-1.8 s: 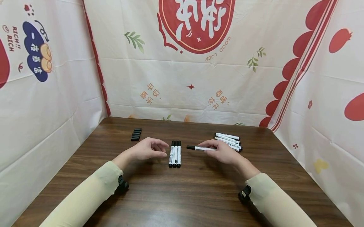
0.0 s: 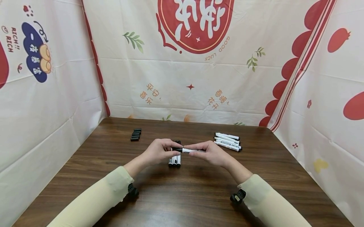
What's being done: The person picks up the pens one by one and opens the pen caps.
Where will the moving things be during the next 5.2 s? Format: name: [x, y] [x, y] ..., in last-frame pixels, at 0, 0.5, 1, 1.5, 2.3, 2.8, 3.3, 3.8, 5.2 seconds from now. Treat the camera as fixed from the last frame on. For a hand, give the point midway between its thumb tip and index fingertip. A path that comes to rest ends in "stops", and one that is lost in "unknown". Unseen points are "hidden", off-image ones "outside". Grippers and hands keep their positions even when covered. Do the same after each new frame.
white marker pen: [193, 151] [193, 150] [193, 149] [192, 146] [192, 147] [193, 146] [193, 147] [194, 147] [207, 148]
black pen cap: [178, 149] [179, 149] [179, 148] [180, 145] [180, 146] [180, 146] [181, 145] [181, 146] [160, 140]
left hand: [186, 151] [187, 149] [187, 148] [187, 146] [187, 148] [188, 146] [189, 147] [187, 146] [167, 141]
right hand: [192, 151] [193, 150] [193, 149] [193, 146] [195, 146] [195, 146] [196, 146] [196, 147] [213, 149]

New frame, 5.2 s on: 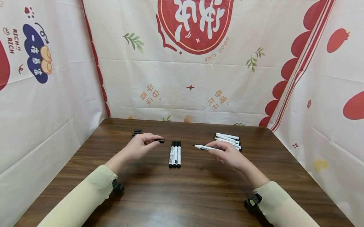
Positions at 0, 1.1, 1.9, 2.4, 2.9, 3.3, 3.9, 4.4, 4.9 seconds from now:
white marker pen: [207, 148] [218, 152] [220, 156] [222, 155] [223, 152] [223, 150] stops
black pen cap: [160, 141] [143, 142] [137, 147] [135, 148] [134, 146] [134, 146] [135, 144] stops
left hand: [167, 141] [150, 142] [143, 148] [140, 148] [139, 147] [138, 146] [138, 143] stops
right hand: [213, 149] [225, 152] [228, 157] [230, 156] [232, 154] [233, 152] stops

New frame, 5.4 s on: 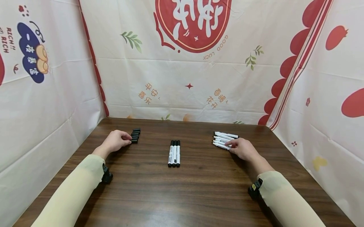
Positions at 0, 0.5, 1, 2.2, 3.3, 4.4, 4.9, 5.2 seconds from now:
left hand: [137, 141] [137, 141] [137, 141] [141, 141] [153, 145] [165, 156] stops
right hand: [233, 148] [233, 148] [233, 149] [233, 148] [216, 148] [195, 154] [188, 156] [186, 156]

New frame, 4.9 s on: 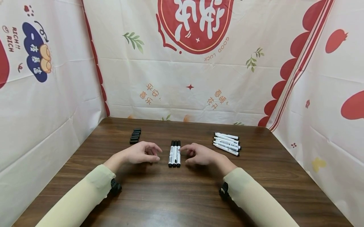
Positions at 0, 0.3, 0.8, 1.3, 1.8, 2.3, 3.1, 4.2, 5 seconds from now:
white marker pen: [179, 155] [179, 155] [182, 156] [190, 157] [198, 157] [202, 156] [196, 154] [191, 151] [189, 149]
black pen cap: [179, 143] [179, 143] [182, 144] [185, 145] [189, 149] [190, 152] [181, 154] [177, 150] [177, 148]
left hand: [166, 156] [166, 156] [166, 155] [165, 155] [169, 156] [176, 157] [184, 155] [186, 152] [186, 149]
right hand: [188, 156] [186, 157] [189, 156] [194, 158] [202, 161] [207, 157] [201, 153] [192, 151] [192, 148]

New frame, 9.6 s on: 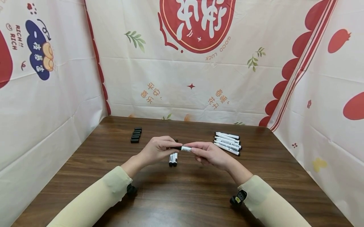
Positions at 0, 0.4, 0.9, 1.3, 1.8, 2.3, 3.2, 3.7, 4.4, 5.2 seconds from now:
white marker pen: [191, 149] [191, 149] [191, 147] [192, 145] [202, 146] [205, 150] [219, 156] [223, 156] [224, 150] [224, 150]
black pen cap: [178, 148] [178, 148] [178, 145] [179, 143] [162, 137] [157, 141] [136, 143] stops
left hand: [185, 149] [186, 149] [186, 146] [186, 143] [170, 136] [163, 141] [140, 142] stops
right hand: [193, 148] [192, 149] [191, 146] [196, 144] [204, 145] [210, 150] [225, 157] [231, 156] [233, 152] [233, 151]

